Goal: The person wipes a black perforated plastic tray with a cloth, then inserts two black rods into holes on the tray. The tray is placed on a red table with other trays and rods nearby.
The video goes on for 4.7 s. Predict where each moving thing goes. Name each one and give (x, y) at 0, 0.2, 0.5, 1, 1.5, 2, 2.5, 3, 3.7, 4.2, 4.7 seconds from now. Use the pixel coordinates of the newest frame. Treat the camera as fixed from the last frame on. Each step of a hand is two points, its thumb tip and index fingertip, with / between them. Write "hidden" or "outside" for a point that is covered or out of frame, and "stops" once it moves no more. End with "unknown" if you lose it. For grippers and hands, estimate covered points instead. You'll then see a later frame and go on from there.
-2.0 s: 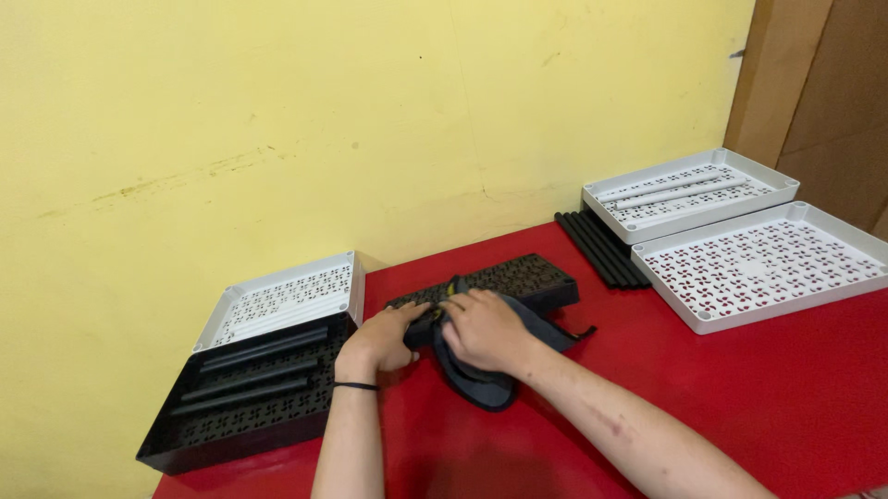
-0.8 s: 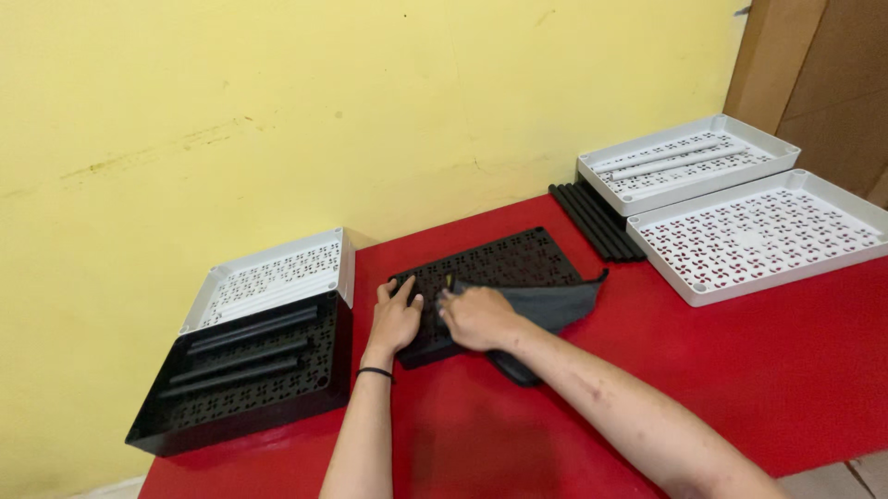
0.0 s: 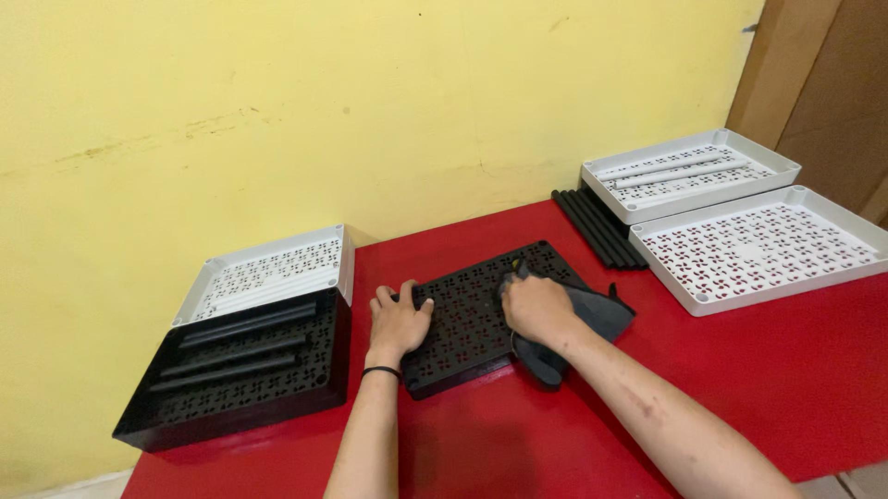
black perforated plastic tray: (486, 316) (489, 314) (504, 328) (508, 336) (507, 336) (504, 336) (503, 332) (509, 329) (514, 325) stops
gray and yellow cloth: (566, 322) (555, 324) (580, 312) (579, 310) (583, 309) (579, 308) (580, 303) (569, 314) (580, 306) (592, 298) (582, 308)
left hand: (429, 302)/(410, 282) (454, 303)/(440, 269) (475, 329)/(461, 290) (495, 333)/(481, 289) (495, 334)/(481, 290) (493, 333)/(477, 291) (494, 326)/(472, 284) (434, 304)/(421, 314) (440, 301)/(431, 293) (442, 301)/(437, 292) (441, 300)/(447, 294)
right hand: (507, 292)/(517, 292) (489, 305)/(483, 291) (528, 285)/(534, 259) (506, 292)/(507, 264) (525, 273)/(531, 246) (527, 275)/(528, 250) (535, 277)/(528, 251) (505, 301)/(481, 283) (502, 290)/(488, 268) (510, 273)/(510, 252) (483, 297)/(485, 274)

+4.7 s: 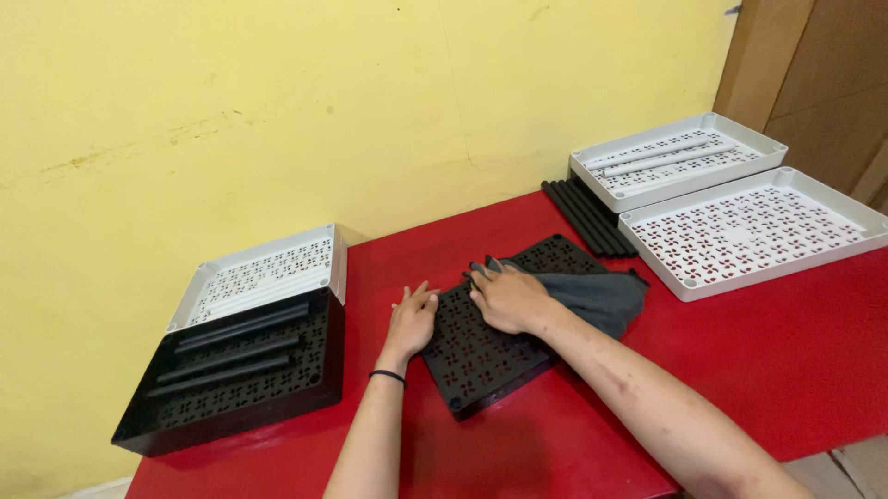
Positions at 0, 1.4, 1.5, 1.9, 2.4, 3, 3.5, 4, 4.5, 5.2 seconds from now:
black perforated plastic tray: (511, 320) (512, 323) (513, 324) (513, 326) (520, 320) (521, 373) (526, 381) (525, 381) (519, 375) (524, 369)
gray and yellow cloth: (572, 298) (572, 317) (583, 311) (576, 316) (603, 302) (569, 295) (568, 308) (566, 309) (534, 301) (541, 296)
left hand: (433, 296)/(439, 290) (439, 299)/(441, 293) (441, 298)/(443, 292) (445, 301)/(444, 295) (475, 309)/(483, 284) (476, 333)/(462, 337) (465, 305)/(464, 285) (471, 302)/(475, 280) (452, 301)/(457, 282) (448, 296)/(440, 278)
right hand: (474, 291)/(476, 268) (457, 338)/(479, 295) (470, 307)/(494, 269) (453, 329)/(473, 294) (503, 277)/(528, 252) (510, 292)/(496, 269) (512, 330)/(513, 297) (499, 331)/(504, 297) (506, 343)/(493, 319) (496, 341)/(477, 316)

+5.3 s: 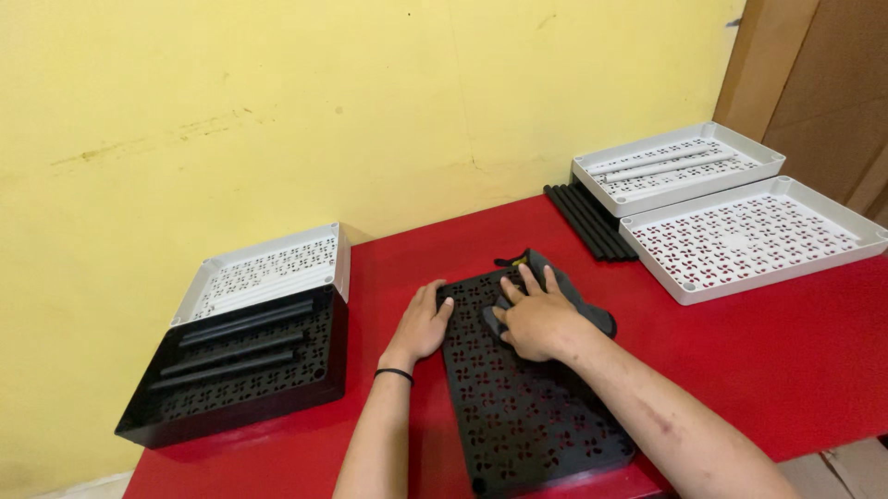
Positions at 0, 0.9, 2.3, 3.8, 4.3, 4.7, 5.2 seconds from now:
black perforated plastic tray: (524, 371) (529, 371) (530, 378) (540, 358) (536, 360) (514, 357) (510, 346)
gray and yellow cloth: (549, 301) (540, 291) (541, 315) (549, 280) (534, 267) (539, 292) (516, 273)
left hand: (450, 299)/(441, 281) (457, 300)/(442, 281) (461, 305)/(455, 281) (484, 307)/(456, 278) (478, 303)/(458, 275) (466, 291)/(456, 268) (461, 294)/(450, 270)
right hand: (509, 336)/(492, 310) (522, 318)/(485, 305) (490, 386)/(510, 334) (516, 343)/(546, 302) (503, 301)/(507, 271) (514, 354)/(522, 309) (494, 329)/(497, 288)

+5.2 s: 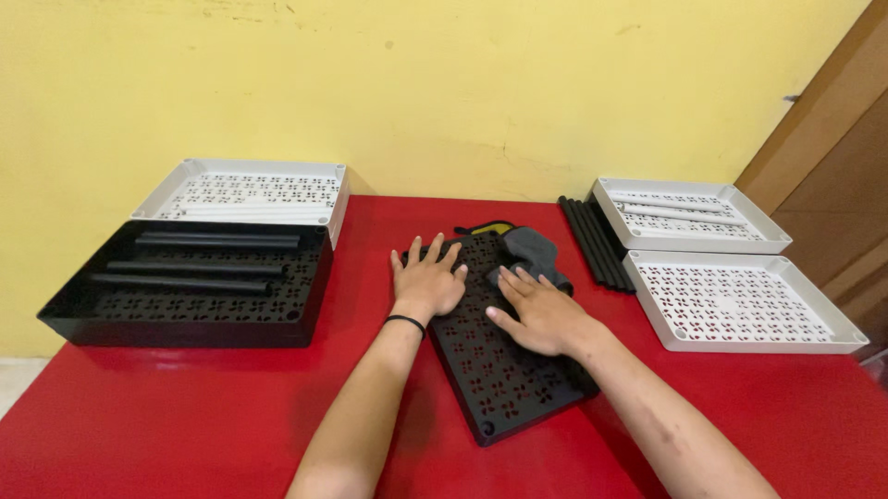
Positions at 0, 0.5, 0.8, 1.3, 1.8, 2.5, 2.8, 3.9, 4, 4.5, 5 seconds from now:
black perforated plastic tray: (495, 333) (493, 330) (496, 331) (496, 331) (499, 332) (494, 339) (495, 338) (495, 341) (497, 343) (490, 318) (476, 304)
gray and yellow cloth: (527, 263) (526, 264) (527, 262) (520, 270) (527, 274) (526, 292) (520, 272) (530, 286) (541, 304) (533, 283) (545, 298)
left hand: (463, 268)/(456, 241) (465, 271)/(457, 243) (466, 270)/(456, 243) (465, 270)/(459, 243) (468, 270)/(460, 244) (471, 275)/(464, 248) (471, 276)/(466, 249) (467, 269)/(468, 251) (466, 267)/(469, 251) (480, 283)/(461, 252) (486, 279)/(464, 243)
right hand: (491, 312)/(501, 272) (492, 307)/(502, 271) (495, 311)/(501, 283) (491, 335)/(497, 295) (493, 345)/(505, 308) (492, 304)/(498, 271) (484, 270)/(494, 241) (511, 286)/(509, 258) (532, 312)/(524, 276) (515, 293)/(504, 261) (535, 327)/(530, 309)

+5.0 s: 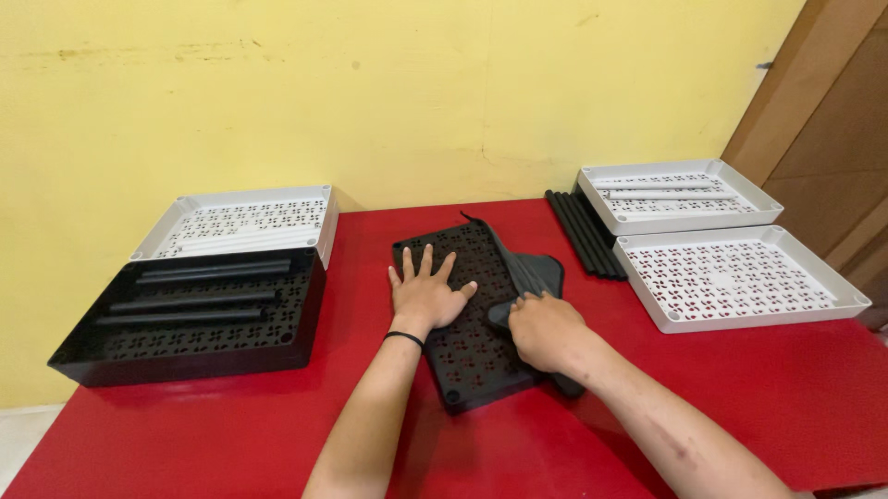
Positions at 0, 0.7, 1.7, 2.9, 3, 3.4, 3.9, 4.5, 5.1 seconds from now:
black perforated plastic tray: (469, 310) (467, 311) (460, 300) (450, 299) (452, 296) (451, 297) (458, 296) (455, 304) (463, 300)
gray and yellow cloth: (534, 298) (584, 221) (544, 272) (535, 304) (539, 308) (534, 314) (507, 265) (520, 319) (508, 277)
left hand: (475, 286)/(451, 252) (450, 274)/(432, 254) (456, 284)/(438, 252) (430, 264)/(404, 243) (428, 262)/(401, 243) (418, 264)/(392, 247) (417, 268)/(402, 249) (415, 268)/(395, 249) (415, 270)/(404, 250)
right hand: (527, 328)/(522, 310) (602, 196)/(595, 182) (471, 274)/(474, 255) (501, 345)/(479, 322) (505, 358)/(480, 333) (503, 381)/(476, 349) (434, 272)/(439, 248) (503, 371)/(474, 360) (436, 280)/(433, 259)

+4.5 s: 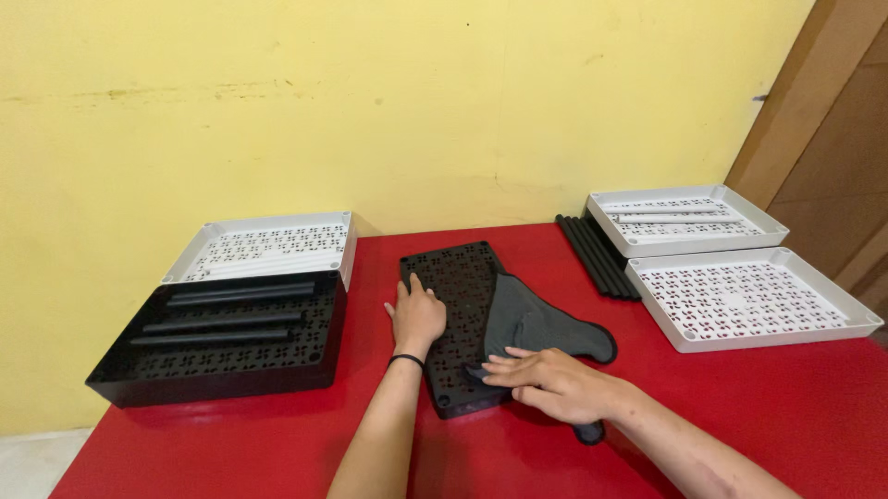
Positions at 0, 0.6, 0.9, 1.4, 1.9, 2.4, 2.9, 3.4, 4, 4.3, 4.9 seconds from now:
black perforated plastic tray: (469, 324) (477, 320) (476, 323) (475, 319) (479, 315) (484, 319) (476, 319) (482, 321) (485, 316) (489, 307) (487, 303)
gray and yellow cloth: (536, 337) (521, 297) (516, 292) (521, 331) (516, 333) (507, 301) (497, 296) (501, 337) (491, 325) (498, 307) (498, 299)
left hand: (429, 290)/(409, 271) (429, 291)/(418, 272) (427, 296)/(423, 272) (428, 297)/(424, 271) (421, 291)/(415, 274) (425, 292)/(427, 277) (422, 294)/(419, 276) (425, 291)/(423, 275) (425, 290)/(422, 270) (422, 290)/(413, 271) (454, 370)/(424, 288)
right hand: (521, 389)/(491, 379) (451, 300)/(447, 280) (465, 304)/(447, 281) (509, 392)/(472, 376) (484, 381)/(463, 348) (449, 313)/(443, 286) (460, 339)/(459, 340) (484, 437)/(458, 410) (451, 397)/(429, 369) (449, 349)/(428, 328) (478, 332)/(445, 325)

